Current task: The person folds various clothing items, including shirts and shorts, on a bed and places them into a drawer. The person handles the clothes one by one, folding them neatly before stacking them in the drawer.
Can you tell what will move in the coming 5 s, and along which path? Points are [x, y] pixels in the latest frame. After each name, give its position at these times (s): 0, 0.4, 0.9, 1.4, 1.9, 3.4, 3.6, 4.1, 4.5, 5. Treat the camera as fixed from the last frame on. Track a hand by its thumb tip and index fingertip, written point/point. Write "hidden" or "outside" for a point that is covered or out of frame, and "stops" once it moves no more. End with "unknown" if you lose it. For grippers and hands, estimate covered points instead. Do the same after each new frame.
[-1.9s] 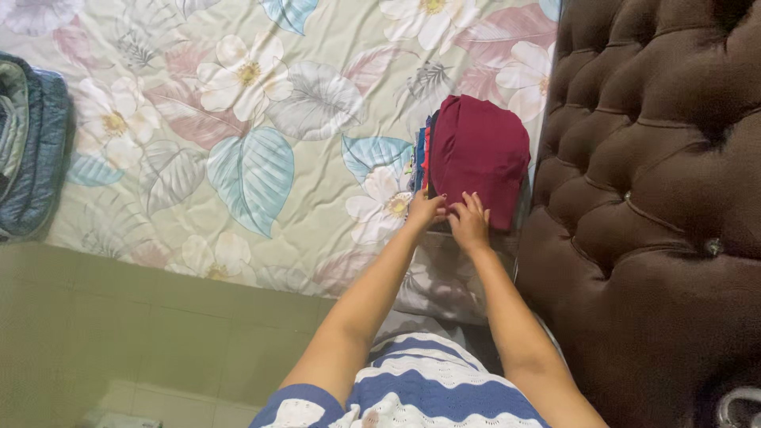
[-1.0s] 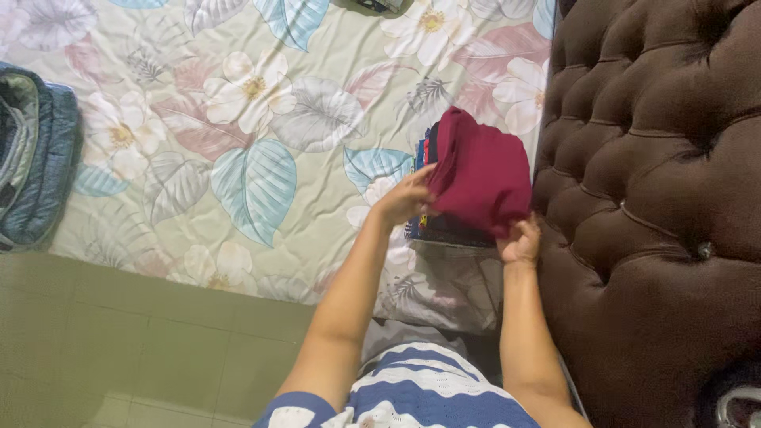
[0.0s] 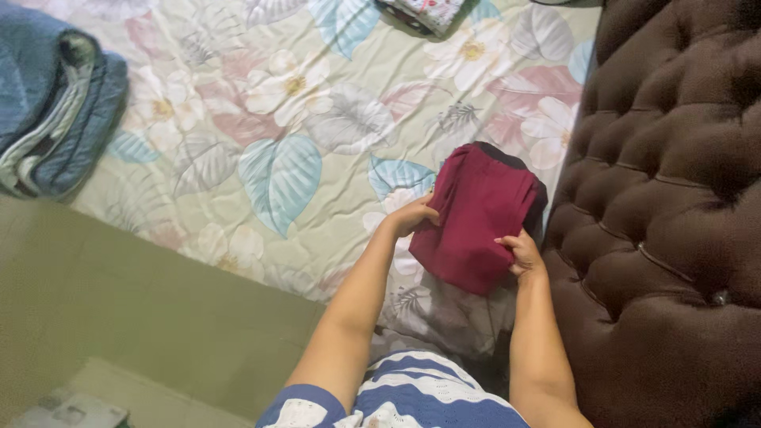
folded maroon garment: [474, 218] [425, 214] [337, 258] [253, 354] outside outside outside outside outside outside
left hand: [436, 221]/[446, 201] [385, 234]/[392, 195] [302, 313]/[283, 269] outside outside outside outside outside outside outside
right hand: [499, 240]/[500, 215] [455, 231]/[448, 201] [364, 262]/[342, 236] [273, 351]/[239, 340] outside outside outside outside outside outside

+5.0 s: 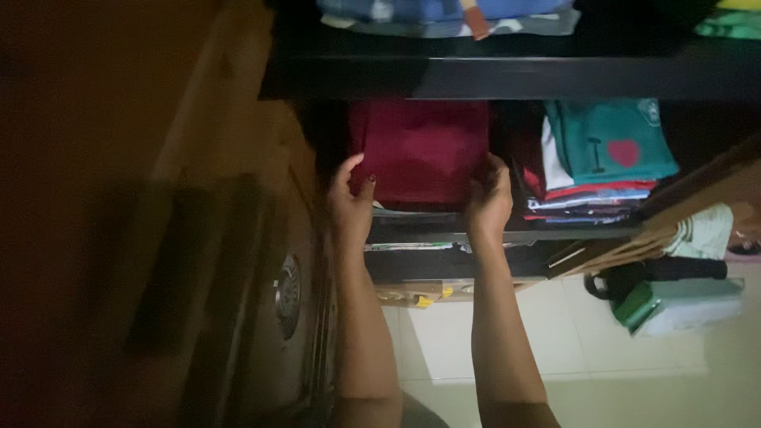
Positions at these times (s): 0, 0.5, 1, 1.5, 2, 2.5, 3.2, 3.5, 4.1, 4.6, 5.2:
folded maroon garment: [420, 152] [412, 139] [412, 139] [412, 139] [412, 139] hidden hidden hidden hidden hidden hidden
left hand: [371, 180]/[361, 156] [386, 200]/[380, 176] [406, 241]/[382, 214] [547, 387]/[547, 349] outside outside outside outside outside outside outside
right hand: [474, 186]/[488, 155] [431, 208]/[440, 180] [454, 266]/[480, 233] [557, 402]/[596, 388] outside outside outside outside outside outside outside

